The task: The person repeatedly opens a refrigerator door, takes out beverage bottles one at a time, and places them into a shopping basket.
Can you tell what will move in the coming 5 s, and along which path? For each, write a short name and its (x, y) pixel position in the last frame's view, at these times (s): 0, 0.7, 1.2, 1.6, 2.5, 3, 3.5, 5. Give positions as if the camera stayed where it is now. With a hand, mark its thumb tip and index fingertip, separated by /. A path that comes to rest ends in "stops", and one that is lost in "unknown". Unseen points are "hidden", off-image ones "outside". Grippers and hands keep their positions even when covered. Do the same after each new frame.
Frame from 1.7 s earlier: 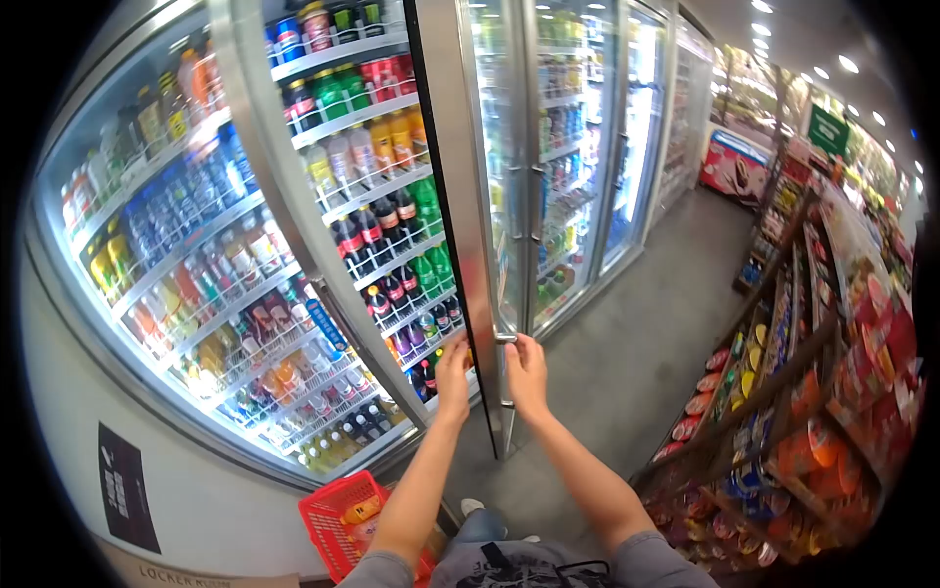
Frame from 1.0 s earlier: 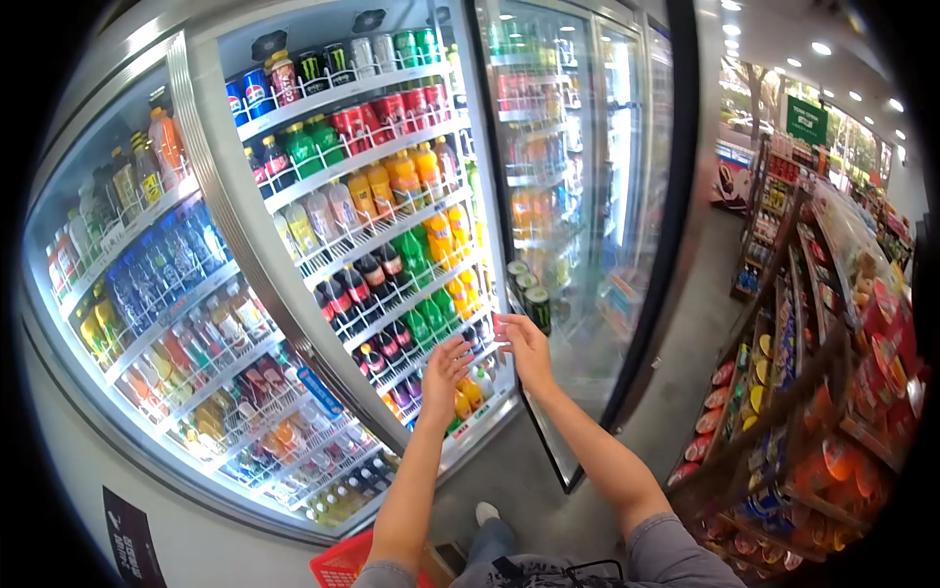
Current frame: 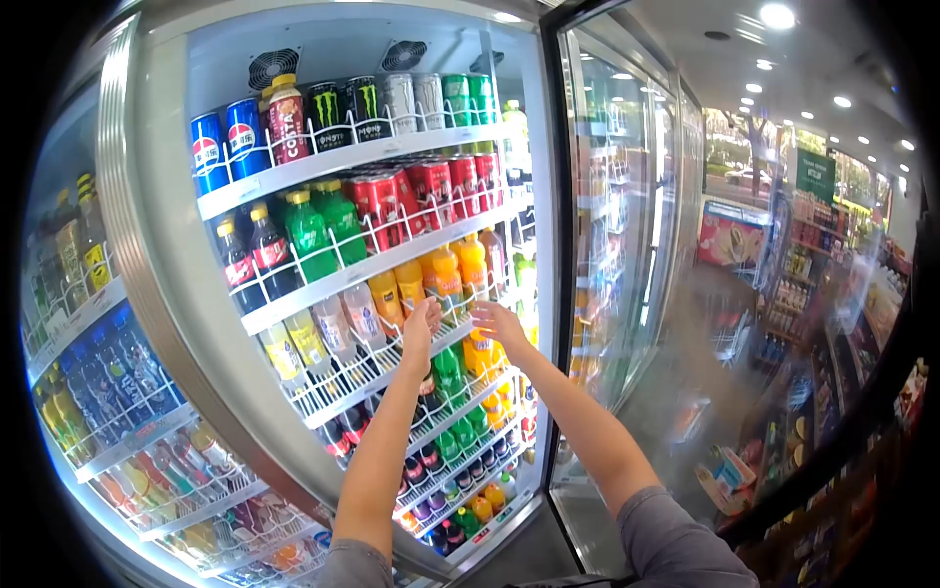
orange Qoo juice bottle: (444, 276) (446, 274) (456, 270) (481, 324) (452, 507) outside outside outside
left hand: (424, 299)/(434, 298) (423, 264)/(433, 266) (428, 271)/(441, 263) (466, 323)/(465, 300) (440, 524)/(407, 473) outside outside outside
right hand: (489, 304)/(476, 302) (464, 257)/(453, 261) (475, 275)/(475, 252) (496, 321)/(500, 287) (463, 480)/(448, 442) outside/(375, 571) outside outside

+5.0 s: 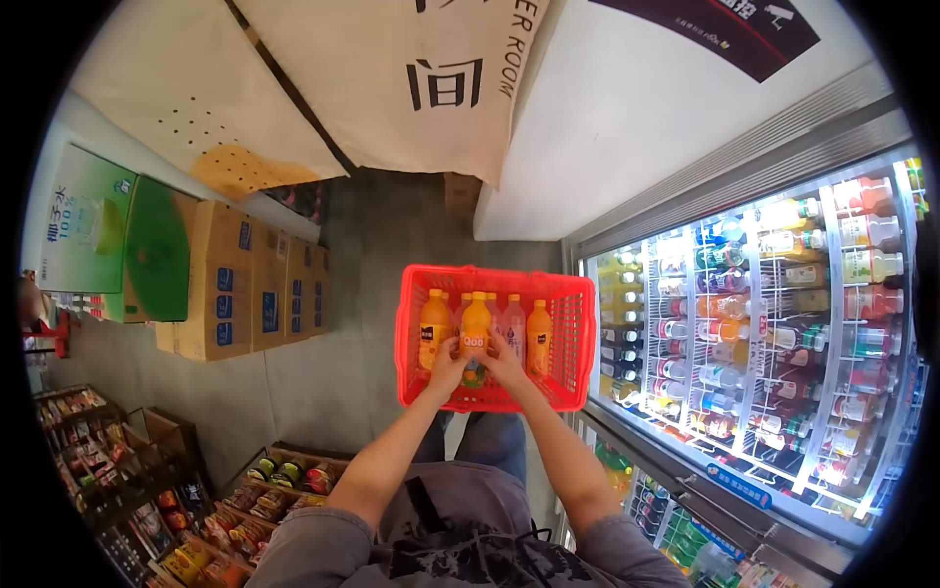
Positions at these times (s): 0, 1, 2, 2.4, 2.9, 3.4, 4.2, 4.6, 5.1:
glass refrigerator door: (690, 559) (690, 559) (690, 559) outside outside outside outside hidden hidden
left hand: (470, 352)/(460, 338) (524, 347)/(527, 335) (742, 564)/(757, 546) (744, 566)/(754, 551) (733, 561)/(740, 552) outside/(727, 587) outside outside unknown
right hand: (475, 353)/(485, 327) (549, 359)/(552, 343) (734, 583)/(742, 574) (755, 556)/(747, 555) (761, 547)/(744, 553) outside outside outside unknown

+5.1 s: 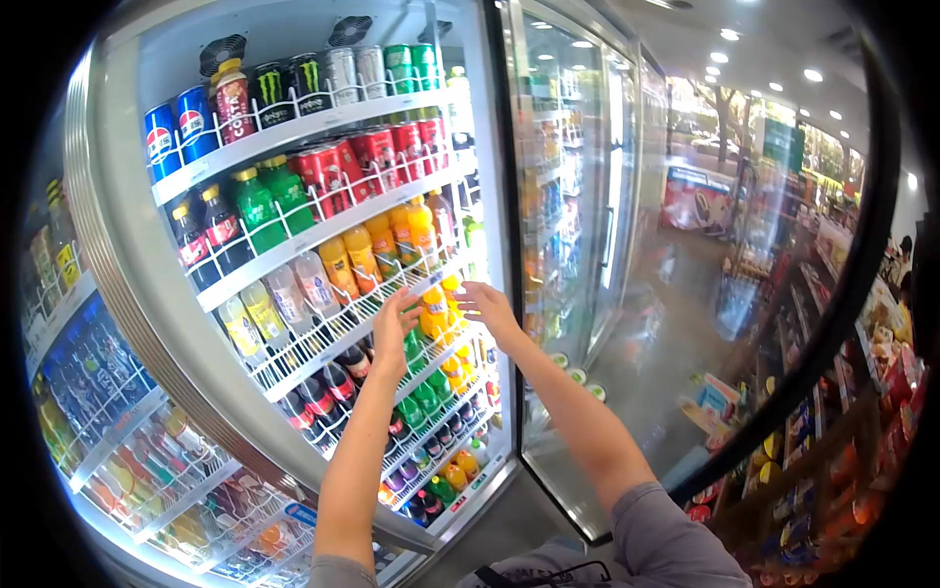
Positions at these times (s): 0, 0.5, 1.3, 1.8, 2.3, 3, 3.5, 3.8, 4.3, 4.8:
orange Qoo juice bottle: (421, 229) (421, 229) (428, 220) (428, 242) (454, 291) (402, 432) outside outside outside outside
left hand: (396, 295)/(407, 290) (398, 238)/(398, 231) (420, 227)/(416, 220) (414, 234)/(414, 228) (439, 282)/(443, 276) (383, 428)/(377, 410) outside/(330, 574) outside outside outside
right hand: (471, 286)/(462, 285) (442, 230)/(435, 229) (431, 224)/(436, 209) (437, 250)/(444, 222) (463, 296)/(468, 263) (414, 425)/(401, 382) (364, 579)/(333, 550) outside outside outside

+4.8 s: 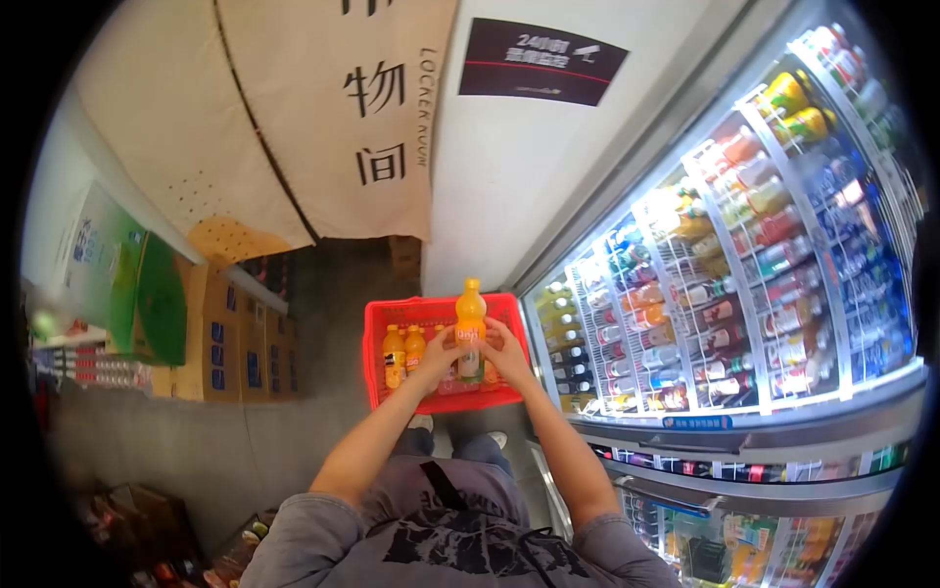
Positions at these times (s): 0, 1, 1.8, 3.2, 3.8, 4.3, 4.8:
glass refrigerator door: (720, 537) (720, 537) (720, 537) (776, 533) (772, 537) (743, 560) outside
orange Qoo juice bottle: (470, 332) (434, 349) (470, 391) hidden hidden hidden hidden
left hand: (471, 348)/(464, 330) (446, 373)/(440, 364) (617, 393)/(619, 392) (710, 455)/(715, 453) (717, 462)/(719, 458) (692, 554)/(689, 558) outside
right hand: (477, 343)/(484, 318) (446, 366)/(449, 351) (624, 407)/(625, 394) (737, 461)/(724, 476) (731, 480)/(710, 493) outside outside

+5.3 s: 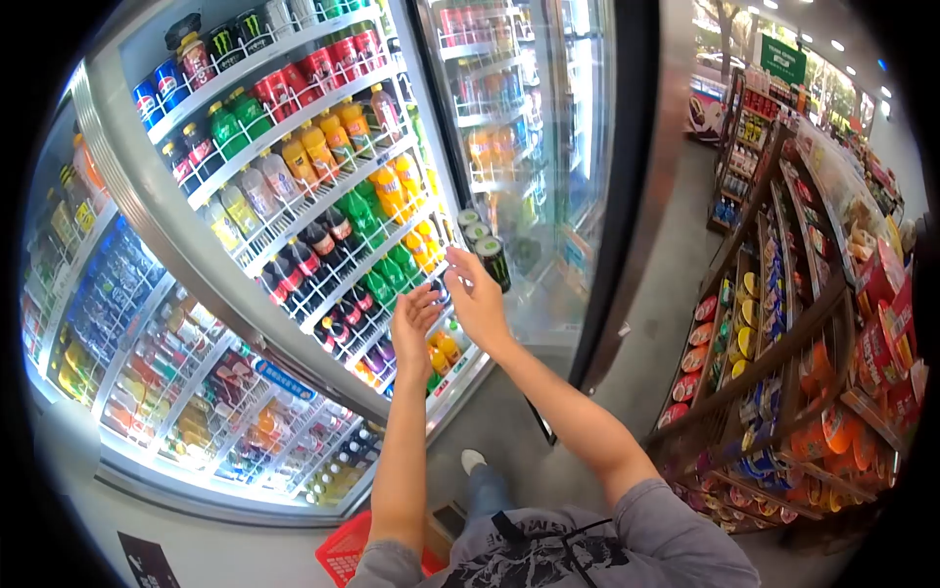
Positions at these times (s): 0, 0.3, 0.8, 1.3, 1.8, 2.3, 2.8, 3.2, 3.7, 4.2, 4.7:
amber tea bottle with yellow cap: (386, 112) (386, 112) (386, 112) (386, 112) (385, 110) (387, 91) (386, 119) (392, 146) (381, 186) (329, 278) (294, 391)
left hand: (400, 295)/(429, 288) (343, 227)/(366, 222) (331, 134)/(349, 132) (363, 116)/(365, 107) (373, 118)/(372, 105) (373, 98)/(369, 84) (371, 121)/(369, 106) (377, 152)/(372, 131) (370, 193)/(359, 171) (321, 290)/(299, 272) (290, 407)/(264, 394)
right hand: (450, 275)/(452, 251) (402, 199)/(404, 188) (387, 128)/(385, 128) (386, 96)/(389, 97) (387, 92)/(389, 100) (383, 102)/(394, 84) (383, 121)/(394, 96) (387, 145)/(398, 120) (379, 187)/(384, 159) (333, 279)/(319, 241) (297, 392)/(275, 359)

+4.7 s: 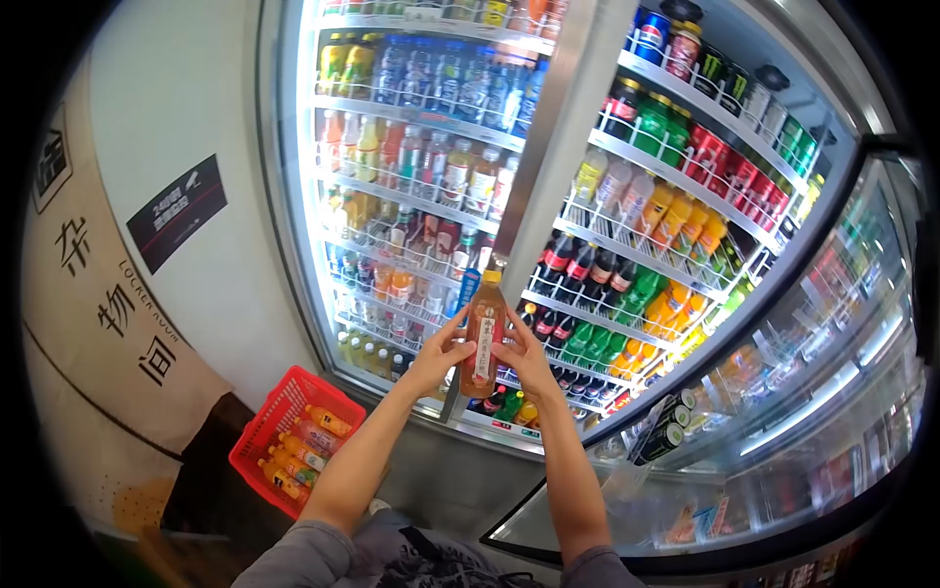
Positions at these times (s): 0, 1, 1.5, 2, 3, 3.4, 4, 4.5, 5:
glass refrigerator door: (749, 419) (749, 419) (749, 419) (749, 419) (749, 419) (749, 419) (749, 419) (660, 258) (640, 249)
amber tea bottle with yellow cap: (483, 335) (291, 387) (304, 429) (314, 436) (314, 437) (314, 437) (314, 437) hidden hidden
left hand: (473, 345)/(466, 307) (277, 390)/(274, 378) (304, 435)/(300, 433) (311, 443)/(303, 440) (301, 370)/(303, 364) (419, 363)/(426, 356) (489, 379)/(493, 367) (447, 316)/(453, 308) (457, 312)/(466, 308)
right hand: (492, 347)/(508, 306) (289, 384)/(286, 369) (300, 425)/(295, 416) (319, 432)/(310, 423) (335, 358)/(335, 351) (476, 364)/(474, 351) (546, 388)/(542, 371) (530, 293)/(532, 290) (495, 278)/(511, 295)

